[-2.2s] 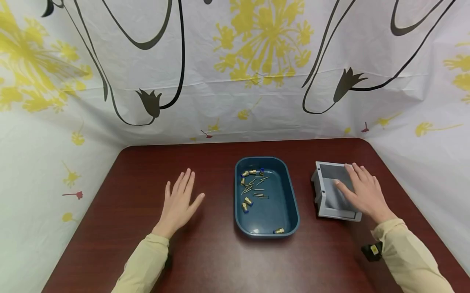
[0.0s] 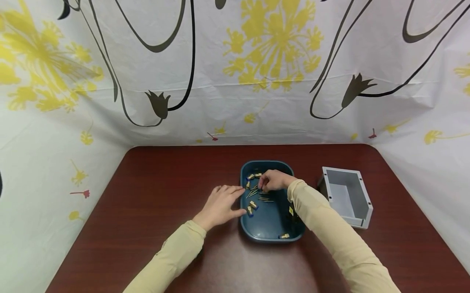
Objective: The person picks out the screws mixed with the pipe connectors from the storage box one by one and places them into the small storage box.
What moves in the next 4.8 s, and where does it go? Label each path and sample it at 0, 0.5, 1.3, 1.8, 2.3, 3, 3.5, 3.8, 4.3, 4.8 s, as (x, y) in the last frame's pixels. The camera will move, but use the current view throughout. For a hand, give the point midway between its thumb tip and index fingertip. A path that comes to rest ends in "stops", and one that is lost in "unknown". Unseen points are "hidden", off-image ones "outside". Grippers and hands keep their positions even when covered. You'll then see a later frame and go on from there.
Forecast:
thin brass screw: (264, 194) (263, 194) (263, 192) (263, 185) (272, 176) (298, 168) (323, 169) (334, 172) (341, 178) (341, 193)
right hand: (266, 190) (266, 192) (266, 192) (268, 185) (277, 176) (302, 168) (327, 169) (339, 173) (345, 179) (345, 180)

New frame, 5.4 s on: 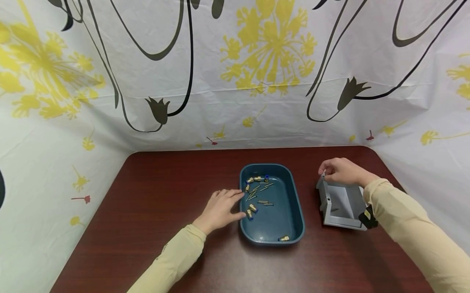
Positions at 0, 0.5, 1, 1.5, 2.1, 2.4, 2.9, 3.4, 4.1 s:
right hand: (327, 177) (302, 174) (275, 181) (261, 189) (263, 198) (265, 201) (264, 202) (264, 202) (265, 195)

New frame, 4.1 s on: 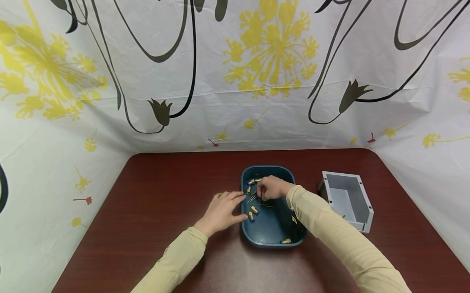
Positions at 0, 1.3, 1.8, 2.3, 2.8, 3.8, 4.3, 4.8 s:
thin brass screw: (260, 198) (287, 178) (305, 175) (323, 175) (333, 179) (333, 198) hidden hidden
right hand: (266, 197) (292, 179) (312, 176) (328, 176) (339, 180) (345, 187) (343, 185) (323, 175)

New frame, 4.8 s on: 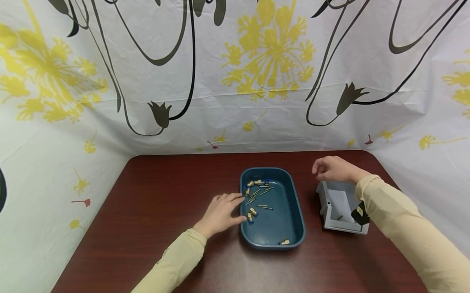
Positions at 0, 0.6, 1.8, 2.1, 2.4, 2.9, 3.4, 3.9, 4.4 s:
thin brass screw: (262, 206) (262, 206) hidden hidden hidden (256, 203) (256, 203) (258, 199) (261, 193)
right hand: (321, 176) (283, 181) (263, 204) (263, 204) (262, 205) (261, 205) (262, 206) (263, 200) (267, 193)

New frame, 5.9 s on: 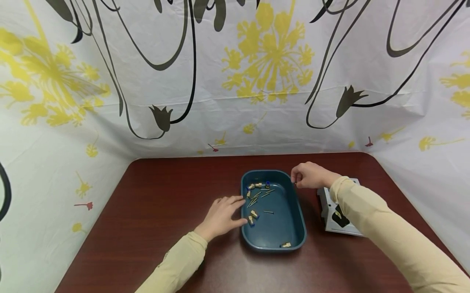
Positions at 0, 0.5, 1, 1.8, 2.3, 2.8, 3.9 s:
thin brass screw: (295, 184) (312, 181) (327, 181) (334, 185) hidden hidden hidden
right hand: (300, 184) (319, 182) (332, 183) (340, 187) (342, 189) (338, 186) (284, 182)

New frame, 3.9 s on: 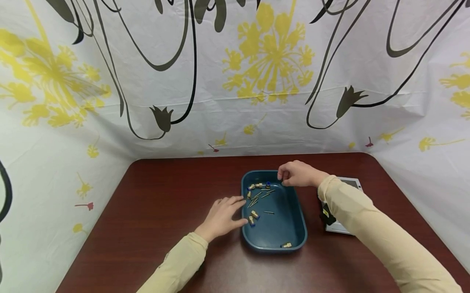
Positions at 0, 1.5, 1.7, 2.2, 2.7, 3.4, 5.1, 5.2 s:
thin brass screw: (269, 212) (269, 212) (269, 212) (267, 212) (265, 212) (264, 210) (279, 194) (283, 192)
right hand: (285, 182) (268, 207) (268, 208) (269, 210) (267, 210) (266, 209) (284, 195) (288, 193)

